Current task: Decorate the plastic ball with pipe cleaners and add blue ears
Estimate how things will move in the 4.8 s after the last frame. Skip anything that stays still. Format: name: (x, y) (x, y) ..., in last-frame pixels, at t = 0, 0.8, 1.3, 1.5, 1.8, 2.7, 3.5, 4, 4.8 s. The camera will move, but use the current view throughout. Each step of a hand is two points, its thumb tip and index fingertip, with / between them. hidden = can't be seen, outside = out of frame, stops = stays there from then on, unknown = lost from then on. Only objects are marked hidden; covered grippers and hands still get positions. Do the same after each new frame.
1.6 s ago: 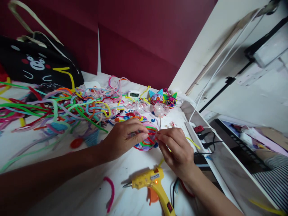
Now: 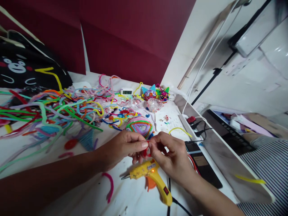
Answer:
ball wrapped in multicolored pipe cleaners: (139, 127) (139, 127) (139, 127) (139, 127) (139, 127) (139, 127) (140, 131) (143, 137) (143, 139)
left hand: (151, 145)/(146, 154) (149, 144)/(144, 152) (149, 143)/(143, 149) (149, 143)/(144, 149) (149, 143)/(143, 150) (149, 152)/(147, 151) (140, 137)/(143, 119) (141, 146)/(146, 125) (142, 145)/(145, 129)
right hand: (152, 145)/(151, 151) (150, 147)/(148, 149) (149, 150)/(146, 149) (149, 152)/(146, 148) (151, 149)/(146, 146) (153, 151)/(147, 144) (169, 152)/(164, 151) (161, 191)/(162, 188) (152, 147)/(152, 141)

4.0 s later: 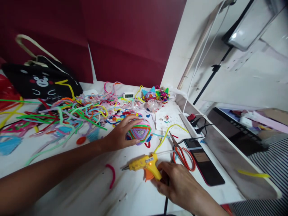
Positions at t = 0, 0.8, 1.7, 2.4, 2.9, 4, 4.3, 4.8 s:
left hand: (139, 141)/(143, 122) (139, 140)/(141, 125) (136, 141)/(140, 126) (135, 140)/(139, 127) (135, 138)/(140, 126) (134, 138)/(141, 127) (134, 138)/(141, 132) (135, 139)/(141, 134)
right hand: (157, 181)/(159, 179) (147, 140)/(148, 136) (142, 134)/(146, 134) stops

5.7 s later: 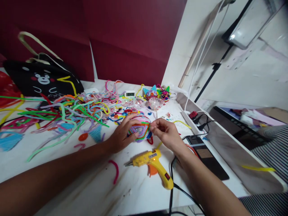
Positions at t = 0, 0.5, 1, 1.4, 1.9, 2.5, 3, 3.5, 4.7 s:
yellow hot glue gun: (150, 158) (150, 158) (151, 160) (152, 160) (163, 154) (158, 160) (182, 142) hidden (151, 161)
long yellow pipe cleaner: (178, 121) (178, 121) (178, 121) (178, 121) (165, 132) (160, 133) (162, 144) hidden (141, 187)
left hand: (138, 133)/(141, 124) (138, 134)/(141, 124) (139, 136)/(141, 122) (140, 137)/(141, 122) (139, 137)/(140, 122) (140, 140)/(137, 118) (130, 128)/(134, 115) (139, 149)/(139, 121) (139, 143)/(138, 119)
right hand: (150, 129)/(151, 128) (159, 159)/(158, 160) (160, 176)/(160, 161) (159, 173)/(165, 172) (175, 173)/(177, 168) (167, 179)/(172, 174) (192, 166)/(184, 160) unknown

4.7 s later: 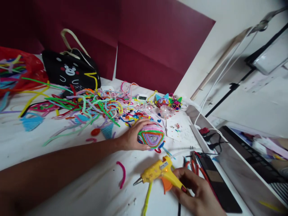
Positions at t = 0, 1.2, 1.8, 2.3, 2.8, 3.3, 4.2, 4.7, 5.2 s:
yellow hot glue gun: (160, 170) (153, 171) stops
short red pipe cleaner piece: hidden hidden (125, 112) (147, 106) (156, 104) (166, 109) (145, 112) (147, 116) (154, 119)
left hand: (150, 149)/(153, 124) (151, 153)/(153, 129) (151, 153)/(154, 126) (151, 150)/(154, 124) (148, 138)/(153, 124) (140, 121)/(146, 118) (143, 120)/(144, 115) (142, 116)/(143, 115) (147, 120)/(148, 120)
right hand: (171, 186)/(171, 182) (128, 122)/(126, 123) (127, 114)/(127, 115) (145, 109)/(148, 105) (157, 108)/(157, 106) (171, 113)/(166, 109) (150, 116)/(147, 114) (149, 118)/(146, 114) (157, 122)/(157, 123)

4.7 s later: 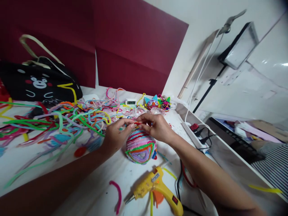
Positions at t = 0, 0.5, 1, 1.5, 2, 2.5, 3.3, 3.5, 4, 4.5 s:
short red pipe cleaner piece: (137, 124) (144, 128) (152, 139) (156, 150) (168, 147) (176, 135) (137, 120) hidden hidden hidden
small red pipe cleaner snippet: hidden hidden hidden hidden hidden hidden (191, 151) (173, 148) (150, 146) (151, 144)
left hand: (133, 125)/(133, 123) (138, 130)/(139, 129) (151, 142)/(151, 142) (156, 155)/(153, 158) (167, 150)/(162, 152) (175, 138)/(173, 137) (139, 120)/(137, 117) (131, 130)/(129, 128) (131, 145)/(133, 134) (137, 151)/(139, 143)
right hand: (140, 126)/(136, 123) (149, 131)/(148, 132) (154, 148)/(154, 150) (160, 155)/(160, 159) (199, 161)/(194, 161) (194, 170)/(193, 164) (193, 153)/(194, 157) (177, 150)/(176, 153) (150, 159)/(147, 161) (149, 156)/(145, 155)

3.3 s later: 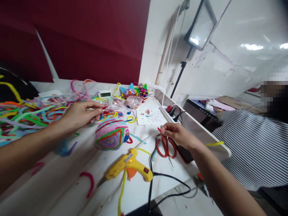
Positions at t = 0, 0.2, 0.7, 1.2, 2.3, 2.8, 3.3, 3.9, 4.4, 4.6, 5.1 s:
ball wrapped in multicolored pipe cleaners: (112, 134) (112, 134) (96, 137) (97, 138) (108, 136) (110, 137) (112, 136) (111, 135) (108, 135) stops
small red pipe cleaner snippet: (160, 130) (140, 130) (115, 132) (117, 130) (118, 126) (117, 125) (118, 122) (118, 121) (118, 122) stops
left hand: (104, 110)/(105, 108) (99, 122)/(99, 120) (97, 136)/(99, 125) (105, 140)/(105, 132) (112, 130)/(113, 122) (113, 129)/(113, 121) (115, 126)/(112, 120) (114, 125)/(110, 119) (114, 122)/(111, 120) (112, 119)/(110, 120) (109, 126)/(112, 119)
right hand: (161, 131)/(163, 135) (143, 131)/(143, 134) (114, 144)/(113, 147) (114, 142)/(112, 142) (120, 128)/(125, 129) (119, 131)/(124, 128) (119, 130)/(124, 126) (124, 124)/(127, 124) (120, 126)/(124, 126) stops

